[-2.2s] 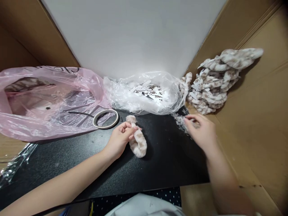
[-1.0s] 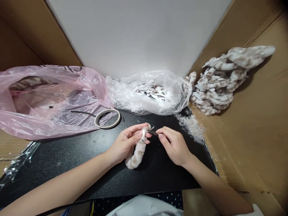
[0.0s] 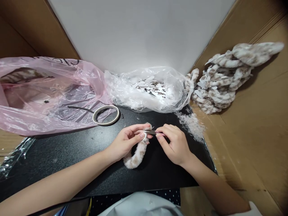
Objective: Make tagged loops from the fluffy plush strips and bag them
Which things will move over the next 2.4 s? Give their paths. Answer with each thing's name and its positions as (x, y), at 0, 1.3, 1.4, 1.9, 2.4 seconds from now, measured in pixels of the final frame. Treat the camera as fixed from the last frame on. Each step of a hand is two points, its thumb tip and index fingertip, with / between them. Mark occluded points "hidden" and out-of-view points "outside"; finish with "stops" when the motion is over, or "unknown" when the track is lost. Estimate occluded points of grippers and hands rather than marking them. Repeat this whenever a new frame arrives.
pink-handled thread snips: (155, 133) (158, 136) (157, 136) (157, 136) (207, 126)
right hand: (157, 134)/(156, 136) (158, 138)/(156, 136) (157, 138)/(156, 137) (157, 137)/(156, 138) (203, 128)/(202, 127)

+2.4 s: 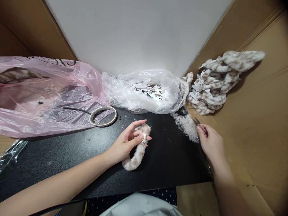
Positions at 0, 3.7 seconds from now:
white and brown plush strip: (138, 155) outside
pink-handled thread snips: (201, 127) (208, 136)
left hand: (146, 135)/(146, 122) (9, 27)/outside

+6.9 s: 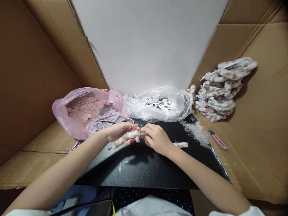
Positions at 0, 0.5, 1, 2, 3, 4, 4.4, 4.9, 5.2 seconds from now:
white and brown plush strip: (140, 133) (150, 152) (158, 182) (147, 163) (141, 136) (130, 156) (127, 156) stops
left hand: (139, 125)/(139, 135) (137, 114)/(140, 121) (157, 139)/(155, 146) (141, 121)/(138, 128) (130, 118)/(129, 119) (148, 135)/(146, 140) (148, 138)/(145, 142) (147, 140)/(146, 143) (149, 136)/(144, 139)
right hand: (144, 136)/(138, 132) (145, 139)/(148, 144) (153, 133)/(152, 131) (144, 137)/(145, 127) (148, 137)/(140, 133) (147, 134)/(148, 136) (148, 134)/(149, 132) (146, 139)/(146, 138) (145, 141)/(144, 139)

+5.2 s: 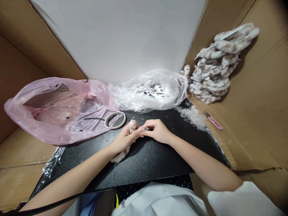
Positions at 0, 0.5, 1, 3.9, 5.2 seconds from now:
white and brown plush strip: (120, 156) (120, 155) (117, 153) (139, 140) (137, 126)
left hand: (143, 128)/(138, 133) (141, 127)/(135, 130) (138, 124)/(133, 128) (145, 141)/(146, 130) (107, 126)/(104, 128)
right hand: (139, 134)/(138, 132) (140, 130)/(140, 128) (146, 119)/(145, 117) (172, 138)/(173, 139) (168, 130)/(173, 139)

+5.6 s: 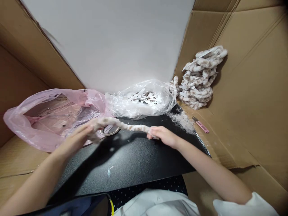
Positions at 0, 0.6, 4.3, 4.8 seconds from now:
white and brown plush strip: (125, 126) (93, 132) (128, 137) (128, 137)
left hand: (99, 129)/(102, 130) (100, 113)/(96, 121) unknown
right hand: (147, 131)/(148, 140) (116, 164)/(114, 144) (189, 131)/(182, 130) (186, 131)/(179, 129)

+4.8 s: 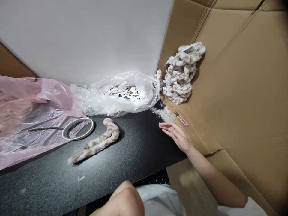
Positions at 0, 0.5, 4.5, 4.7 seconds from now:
thin black curved band: (46, 128) (46, 128) outside (28, 135)
right hand: (168, 128)/(161, 126) (152, 128)/(145, 128) (110, 129)/(107, 131) (70, 131)/(63, 124)

